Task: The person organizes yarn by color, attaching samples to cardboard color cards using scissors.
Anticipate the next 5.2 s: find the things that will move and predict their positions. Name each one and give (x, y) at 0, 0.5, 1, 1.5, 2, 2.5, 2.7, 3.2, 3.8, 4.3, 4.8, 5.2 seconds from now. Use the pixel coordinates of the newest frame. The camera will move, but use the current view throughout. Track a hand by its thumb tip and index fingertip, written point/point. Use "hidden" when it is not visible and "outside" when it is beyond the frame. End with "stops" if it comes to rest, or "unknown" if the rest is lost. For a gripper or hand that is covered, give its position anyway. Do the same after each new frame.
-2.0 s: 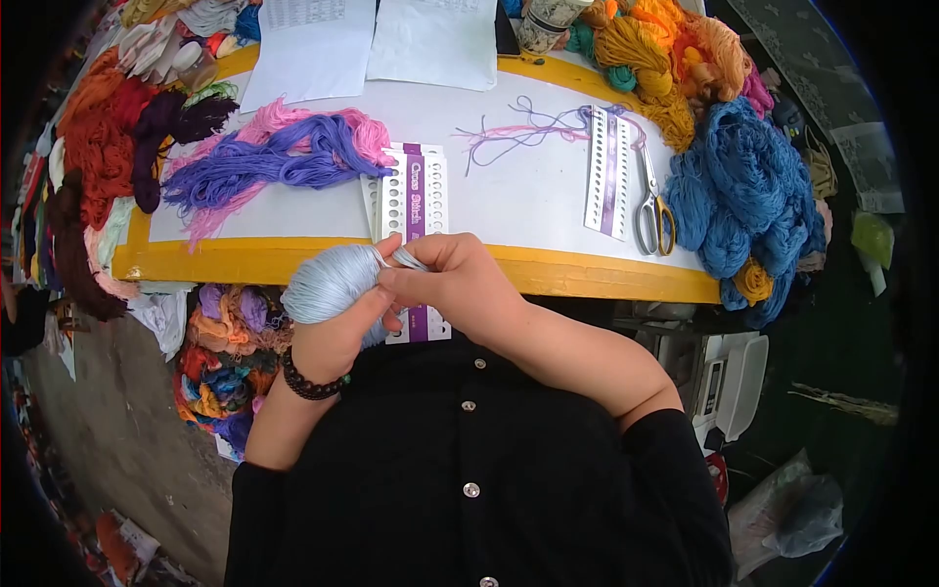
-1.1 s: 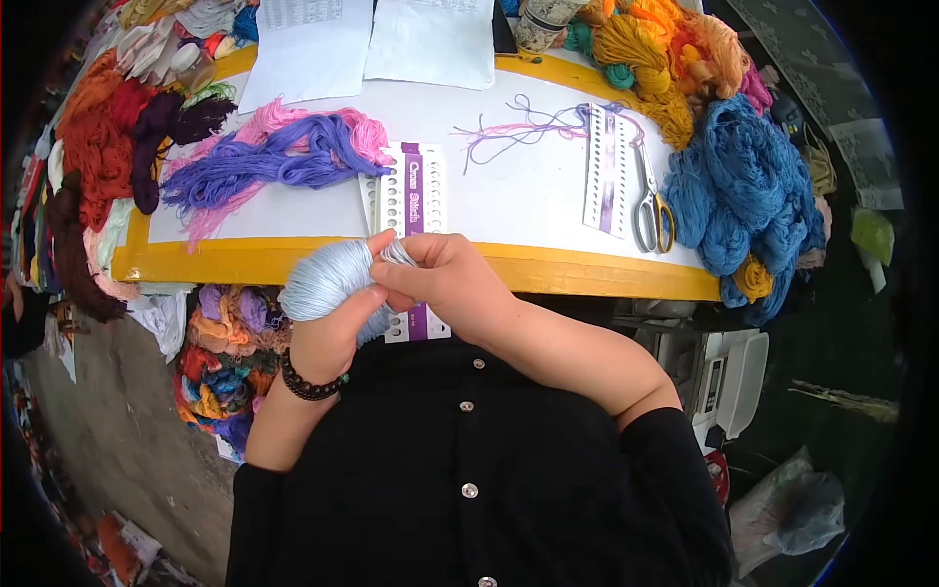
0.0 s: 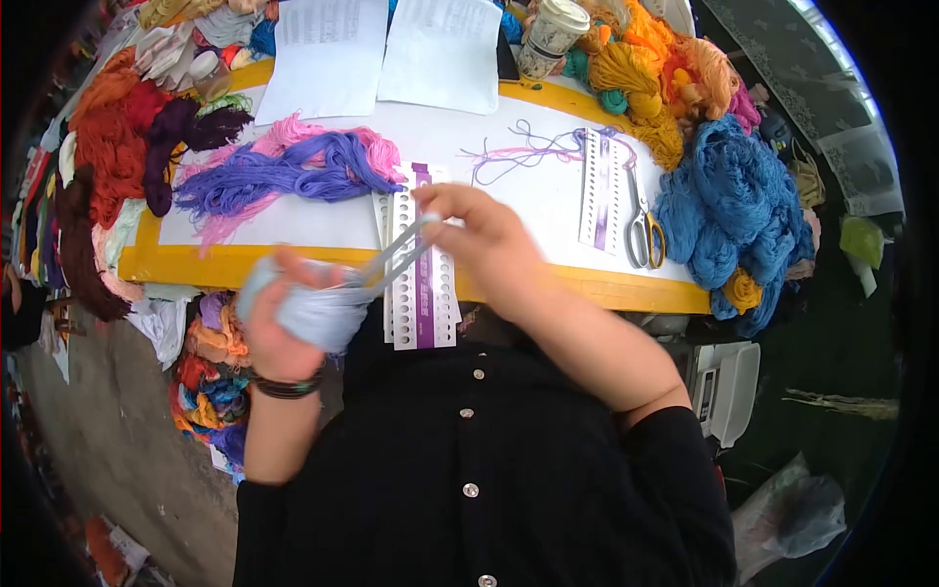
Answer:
large light blue yarn bundle: (311, 305) (247, 339) (314, 220) (346, 194) (317, 197) (332, 191) (360, 211) (302, 240) (204, 284) (276, 270) (312, 277) (318, 284)
white and purple perforated thread card: (423, 255) (423, 255) (427, 248) (428, 247) (425, 245) (426, 239) (427, 239) (422, 237) (433, 133) (434, 110) stops
thin bunch of light blue strands: (393, 252) (558, 215) (548, 206) (542, 205) (526, 204) (527, 205) (528, 205) (411, 196) (278, 199) (283, 179) stops
left hand: (287, 288)/(292, 253) (157, 355)/(153, 345) (336, 205)/(354, 195) (398, 191)/(397, 189) (366, 196)/(359, 185) (383, 184)/(386, 169) (407, 208)/(412, 179) (290, 180)/(305, 170) (161, 241)/(164, 219) (307, 274)/(317, 239) (363, 290)/(371, 244) (370, 291)/(375, 248)
right hand: (446, 214)/(443, 214) (763, 100)/(758, 102) (417, 198)/(419, 202) (415, 187)/(416, 209) (414, 183)/(412, 196) (419, 189)/(417, 192) (426, 187)/(418, 181) (459, 174)/(430, 151) (444, 173)/(438, 169) (355, 240)/(354, 240) (373, 268)/(364, 275) (373, 277)/(366, 283)

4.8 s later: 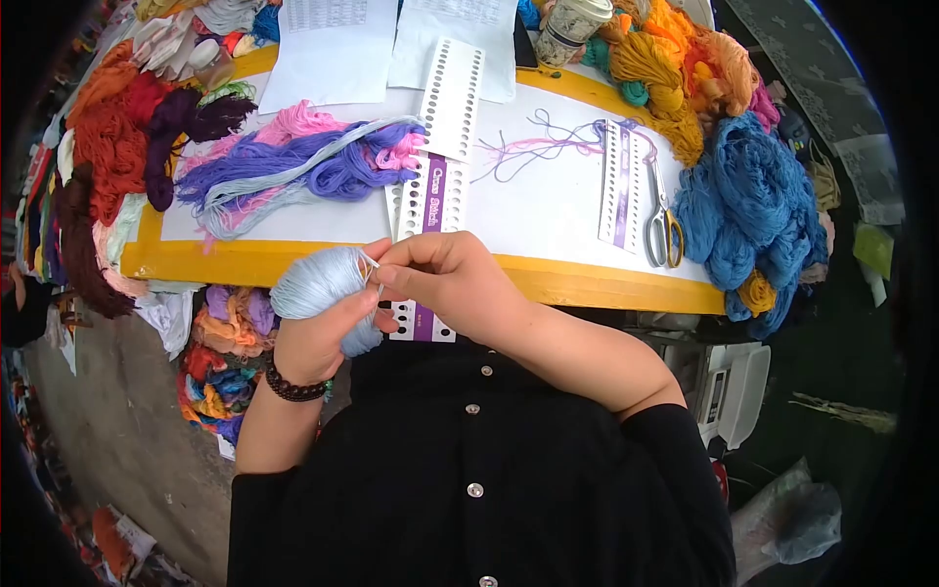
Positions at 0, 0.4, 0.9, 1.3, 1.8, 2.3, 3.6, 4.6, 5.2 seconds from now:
left hand: (375, 297)/(383, 245) (382, 297)/(387, 249) (368, 280)/(385, 257) (376, 289)/(384, 244) (377, 292)/(383, 251) (370, 285)/(378, 252) (340, 267)/(357, 249) (380, 293)/(386, 243) (373, 293)/(385, 252)
right hand: (386, 274)/(376, 280) (386, 283)/(378, 288) (389, 283)/(378, 283) (384, 263)/(383, 281) (389, 273)/(378, 276) (392, 275)/(378, 270) (421, 223)/(406, 236) (381, 281)/(381, 294) (396, 282)/(397, 279)

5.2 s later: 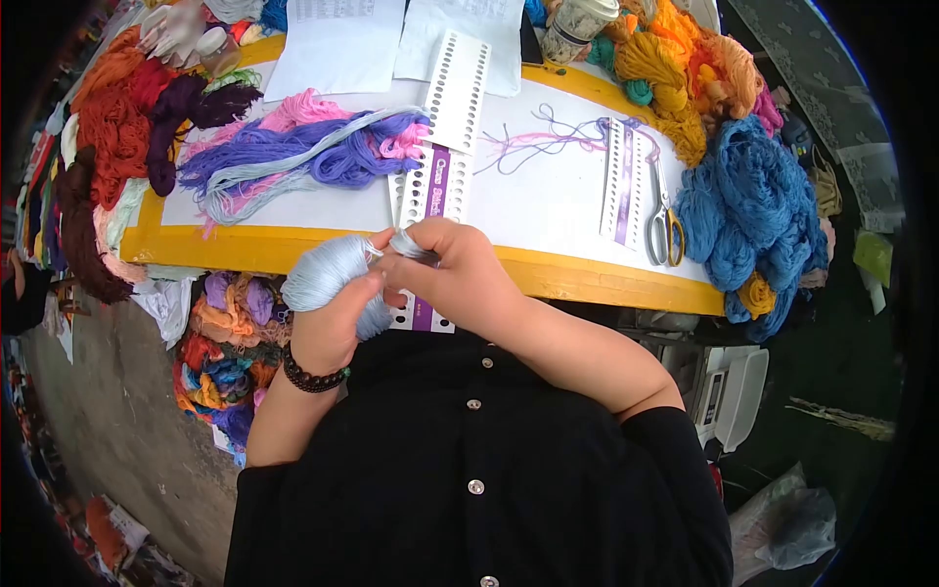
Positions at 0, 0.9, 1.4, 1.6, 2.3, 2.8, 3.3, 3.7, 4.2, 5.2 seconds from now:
large light blue yarn bundle: (326, 271) (235, 315) (346, 182) (355, 175) (323, 180) (348, 173) (366, 175) (354, 174) (353, 179) (215, 260)
white and purple perforated thread card: (433, 229) (433, 229) (447, 225) (452, 224) (447, 229) (452, 227) (452, 227) (455, 226) (452, 225) (482, 73)
thin bunch of light blue strands: (409, 247) (679, 211) (566, 193) (566, 193) (549, 197) (550, 204) (550, 204) (552, 205) (470, 194) (305, 165)
left hand: (374, 277)/(386, 237) (187, 295)/(186, 276) (395, 166)/(403, 171) (406, 168)/(407, 166) (373, 181)/(368, 172) (404, 171)/(407, 149) (421, 175)/(425, 148) (409, 172)/(415, 141) (412, 184)/(414, 152) (186, 212)/(186, 194)
right hand: (397, 267)/(398, 264) (781, 122)/(781, 118) (430, 175)/(428, 186) (432, 172)/(429, 188) (431, 170)/(429, 178) (442, 176)/(436, 176) (443, 179)/(431, 176) (445, 186)/(430, 183) (486, 172)/(464, 143) (467, 141)/(472, 146)

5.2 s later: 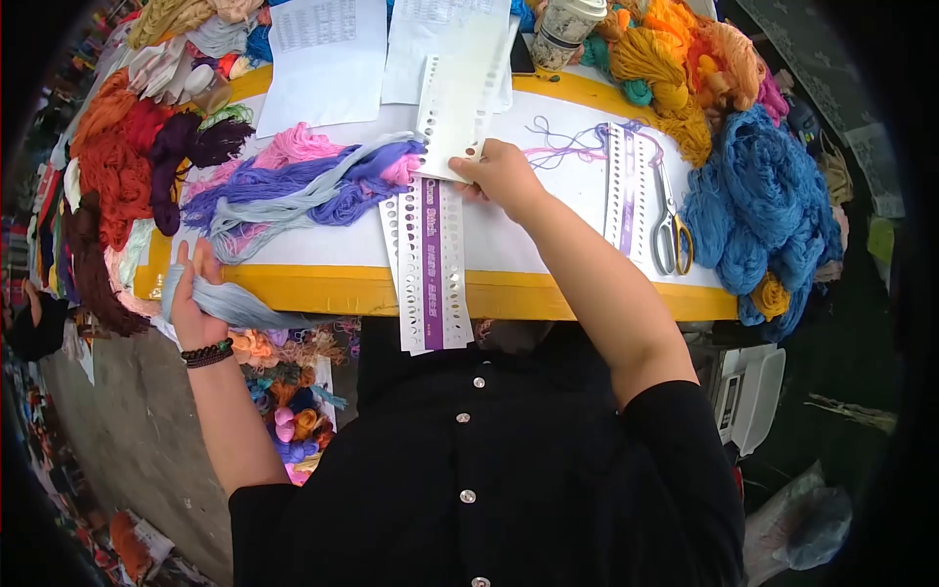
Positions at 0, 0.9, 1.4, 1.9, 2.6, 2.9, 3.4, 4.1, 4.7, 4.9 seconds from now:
large light blue yarn bundle: (223, 301) (312, 308) (306, 304) (317, 306) (302, 308) (324, 307) (315, 309) (322, 310) (313, 313) (310, 339)
thin bunch of light blue strands: hidden hidden hidden (390, 277) (387, 268) (390, 281) (386, 278) (394, 282) (390, 269) (430, 269)
left hand: (190, 259)/(189, 240) (362, 314)/(372, 272) (349, 310)/(359, 269) (366, 311)/(378, 268) (340, 297)/(349, 274) (370, 312)/(374, 266) (351, 305)/(365, 274) (367, 314)/(376, 270) (355, 310)/(368, 282) (228, 328)/(227, 296)
right hand: (456, 169)/(463, 172) (376, 296)/(373, 305) (384, 273)/(376, 283) (374, 299)/(363, 297) (400, 255)/(388, 262) (373, 305)/(369, 308) (384, 290)/(381, 298) (374, 304)/(365, 300) (389, 286)/(388, 278) (530, 213)/(503, 208)

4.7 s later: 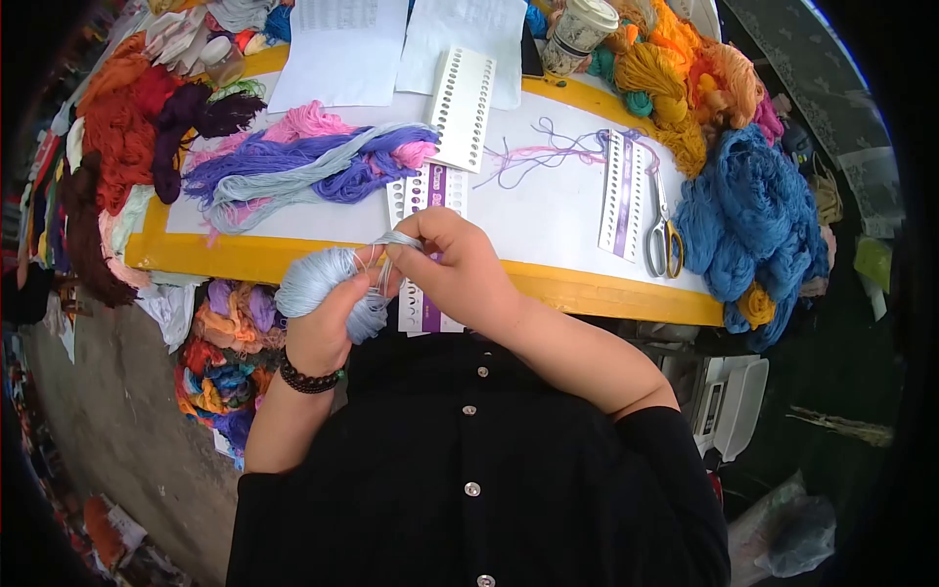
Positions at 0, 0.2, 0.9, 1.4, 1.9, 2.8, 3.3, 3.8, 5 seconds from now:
large light blue yarn bundle: (318, 279) (312, 308) (263, 280) (352, 186) (349, 194) (364, 218) (281, 213) (228, 265) (316, 279)
white and purple perforated thread card: (434, 242) (434, 242) (434, 242) (452, 239) (447, 256) (446, 258) (431, 246) (486, 68) (461, 109)
thin bunch of light blue strands: (402, 239) (461, 222) (677, 205) (578, 193) (562, 196) (561, 209) (378, 185) (298, 173) hidden
left hand: (363, 279)/(377, 253) (227, 290)/(231, 256) (262, 259)/(277, 234) (404, 176)/(404, 174) (402, 200)/(400, 193) (418, 212)/(420, 180) (314, 187)/(318, 179) (186, 225)/(195, 209) (364, 284)/(375, 243)
right hand: (400, 256)/(399, 248) (558, 177)/(534, 171) (580, 136)/(579, 134) (427, 178)/(427, 195) (412, 185)/(418, 203) (444, 188)/(433, 181) (474, 170)/(443, 151) (471, 148)/(481, 162) (394, 258)/(383, 262)

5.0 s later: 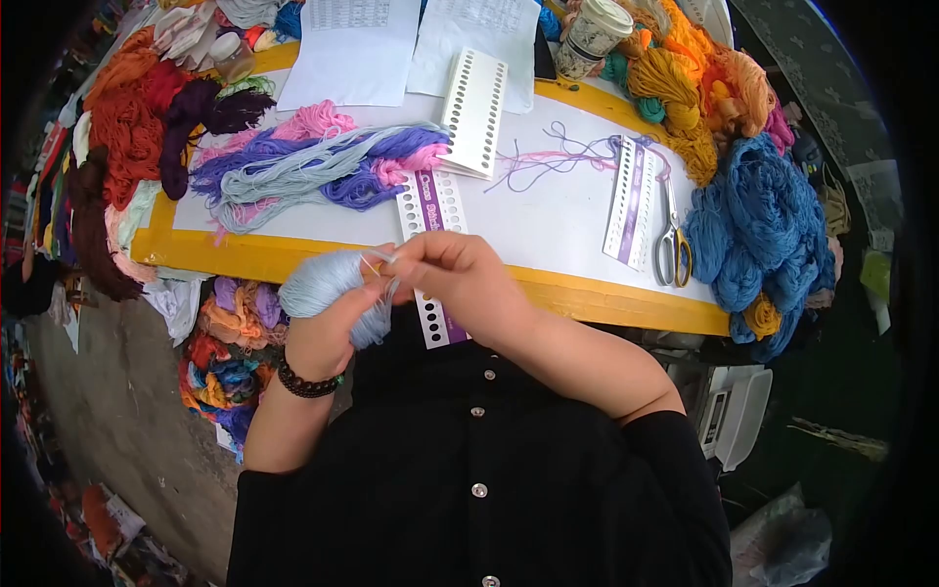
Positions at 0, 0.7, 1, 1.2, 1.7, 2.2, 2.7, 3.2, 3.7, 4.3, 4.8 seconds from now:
large light blue yarn bundle: (324, 283) (331, 277) (343, 282) (337, 281) (328, 276) (346, 285) (345, 281) (324, 282) (348, 285) (347, 288) (347, 301)
left hand: (373, 290)/(385, 248) (381, 288)/(395, 243) (396, 289)/(404, 243) (385, 287)/(398, 249) (368, 283)/(382, 244) (397, 290)/(404, 244) (394, 279)/(405, 244) (353, 263)/(374, 249) (400, 296)/(404, 244) (397, 298)/(408, 252) (400, 312)/(404, 264)
right hand: (403, 265)/(392, 268) (391, 277)/(386, 286) (391, 274)/(393, 287) (395, 271)/(394, 281) (420, 238)/(414, 255) (397, 266)/(394, 280) (402, 270)/(397, 281) (419, 248)/(409, 255) (397, 282)/(397, 295) (401, 285)/(388, 286) (398, 310)/(394, 312)

